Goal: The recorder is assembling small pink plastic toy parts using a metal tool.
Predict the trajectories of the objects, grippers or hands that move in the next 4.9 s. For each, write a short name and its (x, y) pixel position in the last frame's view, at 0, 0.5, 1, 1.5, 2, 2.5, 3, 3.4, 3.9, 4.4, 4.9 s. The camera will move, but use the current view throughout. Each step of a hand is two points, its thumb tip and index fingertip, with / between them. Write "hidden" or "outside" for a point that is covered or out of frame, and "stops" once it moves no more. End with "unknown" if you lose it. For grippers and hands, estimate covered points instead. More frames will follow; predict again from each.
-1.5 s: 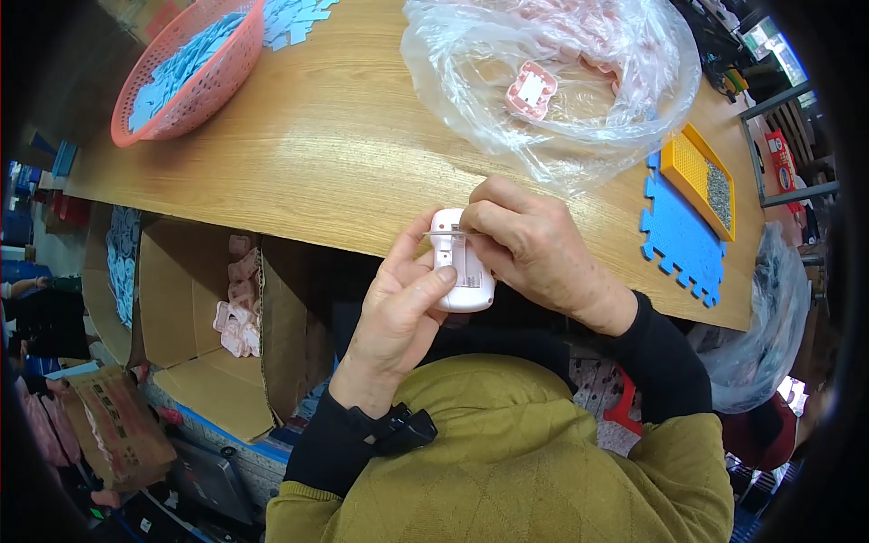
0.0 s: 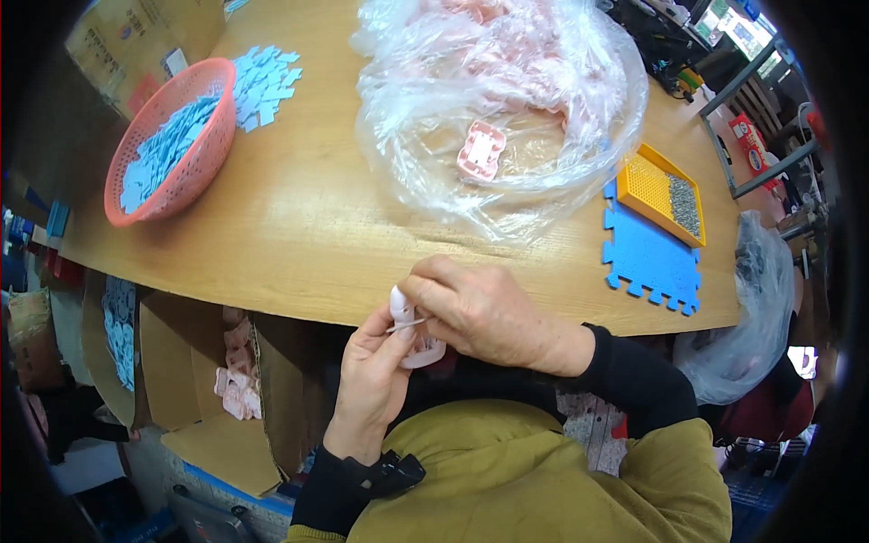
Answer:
pink plastic toy shell: (415, 330) (199, 383) hidden hidden hidden hidden hidden hidden hidden hidden hidden
pink plastic toy shell: (481, 149) (479, 149) (510, 147) (402, 291) (400, 307) (391, 318) (402, 326) (399, 304) (407, 300) (405, 308) (404, 299)
thin metal tool: (415, 322) (494, 109) (458, 149) (403, 215) (419, 244) (399, 284) (407, 274) (421, 260) (430, 265) (440, 271) (446, 264)
left hand: (405, 326)/(414, 301) (202, 384)/(183, 365) (385, 349)/(376, 317) (367, 273)/(379, 234) (375, 295)/(373, 255) (388, 298)/(371, 268) (396, 303)/(383, 281) (379, 295)/(366, 280) (374, 292)/(371, 282) (389, 292)/(379, 278) (383, 284)/(376, 274)
right hand: (431, 317)/(411, 287) (492, 130)/(493, 121) (507, 122)/(511, 126) (402, 243)/(406, 236) (409, 286)/(397, 254) (403, 292)/(393, 270) (408, 293)/(387, 274) (414, 310)/(395, 276) (420, 296)/(404, 269) (419, 308)/(404, 281) (425, 309)/(408, 277)

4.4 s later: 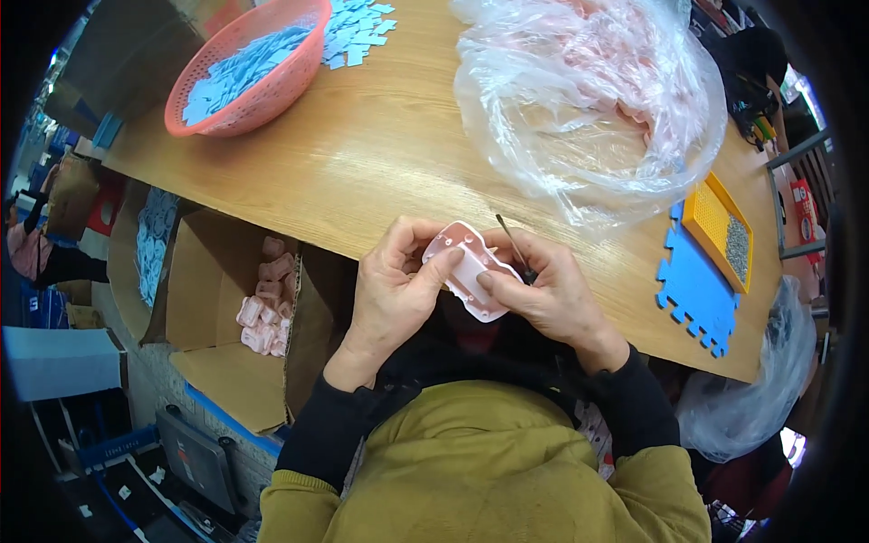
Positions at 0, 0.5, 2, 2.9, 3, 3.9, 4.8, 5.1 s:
pink plastic toy shell: (471, 271) (472, 262) (583, 234) (623, 233) (618, 236) (565, 253) (572, 244) (572, 244)
thin metal tool: (513, 243) (522, 237) (636, 229) (666, 236) (662, 241) (584, 228) (720, 415) (639, 462)
left hand: (459, 251)/(452, 235) (454, 242)/(448, 231) (550, 215)/(552, 209) (619, 211)/(623, 202) (611, 214)/(613, 201) (575, 230)/(584, 216) (603, 350)/(636, 344) (583, 401)/(590, 396)
right hand: (486, 274)/(474, 245) (492, 276)/(479, 241) (609, 249)/(598, 221) (648, 257)/(642, 229) (642, 262)/(638, 233) (590, 245)/(600, 243) (715, 404)/(706, 393) (592, 467)/(585, 462)

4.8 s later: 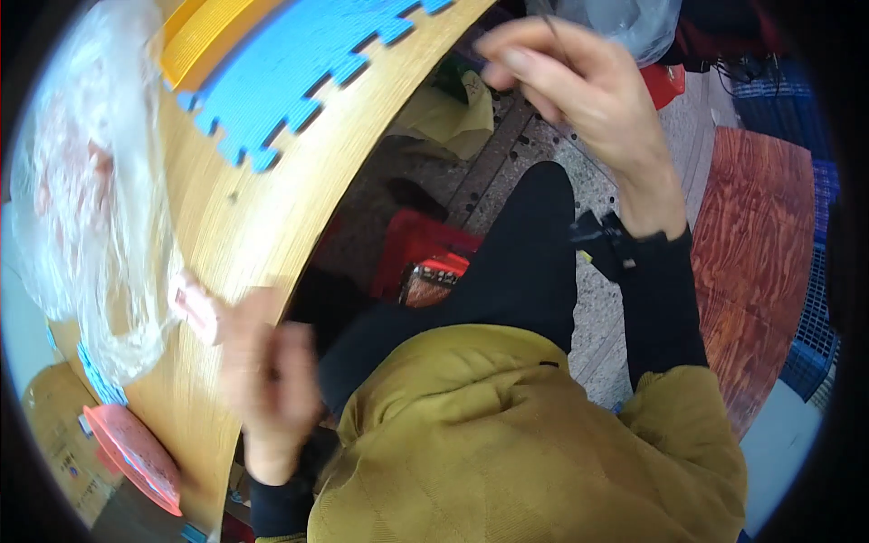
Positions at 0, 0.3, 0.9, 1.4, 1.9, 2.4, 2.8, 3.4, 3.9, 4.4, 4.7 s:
thin metal tool: (558, 41) (590, 186) (594, 262) (627, 311) (612, 269) (618, 259) (624, 251) hidden hidden (201, 346) hidden
left hand: (284, 328)/(274, 286) (456, 231)/(459, 210) (456, 196)/(451, 197) (422, 173)/(418, 173) (426, 183)/(419, 183) (439, 212)/(437, 218) (490, 330)/(487, 329) (401, 282)/(403, 279) (470, 275)/(468, 270) (216, 426)/(207, 425) (204, 438)/(202, 442)
right hand: (516, 51)/(490, 59) (583, 204)/(574, 208) (595, 269)/(598, 262) (503, 203)/(505, 198) (531, 226)/(533, 222) (616, 268)/(612, 269) (619, 254)/(614, 253) (617, 252)/(613, 249) (552, 160)/(535, 144) (215, 353)/(208, 345) (190, 407)/(189, 407)

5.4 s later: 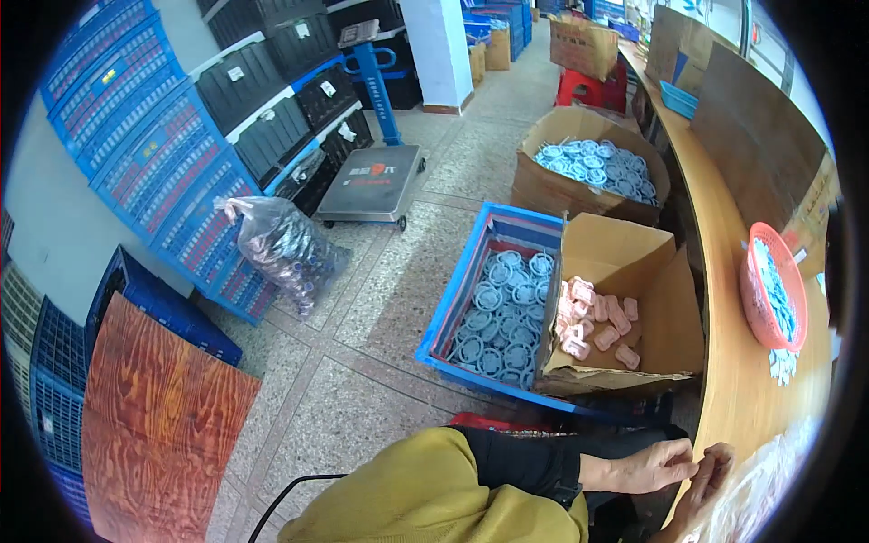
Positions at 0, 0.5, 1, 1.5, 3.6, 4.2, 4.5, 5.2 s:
left hand: (694, 468)/(683, 471) (660, 466)/(664, 467) outside outside outside/(693, 541) outside outside/(694, 541) outside/(694, 534)
right hand: (714, 455)/(710, 455) (660, 474)/(671, 465) outside outside outside outside outside outside

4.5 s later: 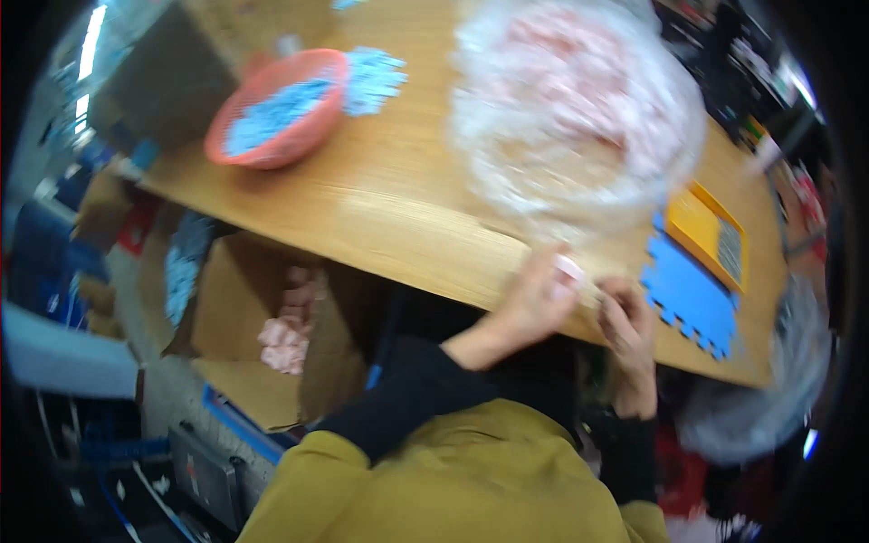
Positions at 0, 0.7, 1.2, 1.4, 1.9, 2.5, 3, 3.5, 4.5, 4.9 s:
pink plastic toy shell: (569, 276) (558, 296) (566, 295) (573, 296) (577, 300) (590, 310) (587, 311) (586, 304) (565, 289) (565, 293)
thin metal tool: (623, 291) (574, 279) (579, 283) (582, 287) (582, 328) (604, 297) (592, 304) (603, 297) stops
left hand: (572, 289)/(562, 245) (557, 297)/(549, 248) (565, 303)/(565, 258) (568, 308)/(579, 266) (571, 309)/(585, 274) (588, 323)/(596, 281) (581, 317)/(596, 286) (584, 321)/(599, 281) (561, 282)/(565, 257) (565, 290)/(565, 257)
right hand: (604, 301)/(602, 295) (577, 285)/(582, 278) (583, 291)/(592, 282) (588, 294)/(596, 285) (599, 322)/(594, 288) (606, 308)/(614, 301) (606, 308)/(612, 299) (603, 303)/(612, 296) (604, 304)/(591, 274) (595, 312)/(596, 290)

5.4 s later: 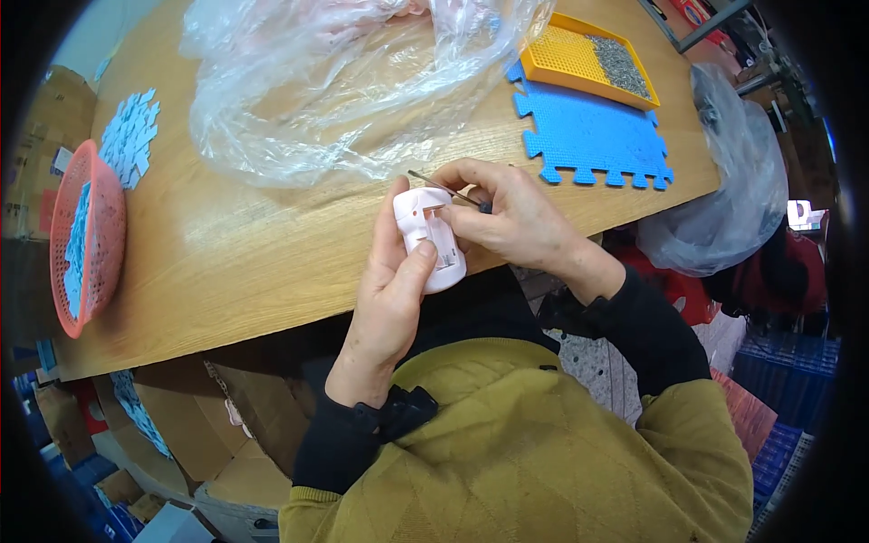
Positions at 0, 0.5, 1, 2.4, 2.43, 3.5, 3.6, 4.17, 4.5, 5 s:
pink plastic toy shell: (430, 239) (434, 237) (430, 248) (433, 209) (430, 211) (363, 220) (359, 220) (337, 233) (348, 235) (347, 226)
thin metal tool: (449, 190) (446, 192) (447, 204) (463, 161) (457, 161) hidden hidden hidden hidden hidden
left hand: (430, 239)/(403, 180) (440, 244)/(412, 183) (433, 261)/(434, 220) (437, 211)/(445, 185) (437, 209)/(444, 184) (348, 220)/(321, 173) (334, 219)/(307, 177) (307, 237)/(292, 202) (322, 240)/(306, 200) (330, 229)/(309, 177)
right hand: (443, 214)/(432, 193) (447, 216)/(452, 197) (446, 230)/(455, 212) (458, 192)/(448, 194) (454, 194)/(444, 196) (422, 91)/(409, 82) outside unknown

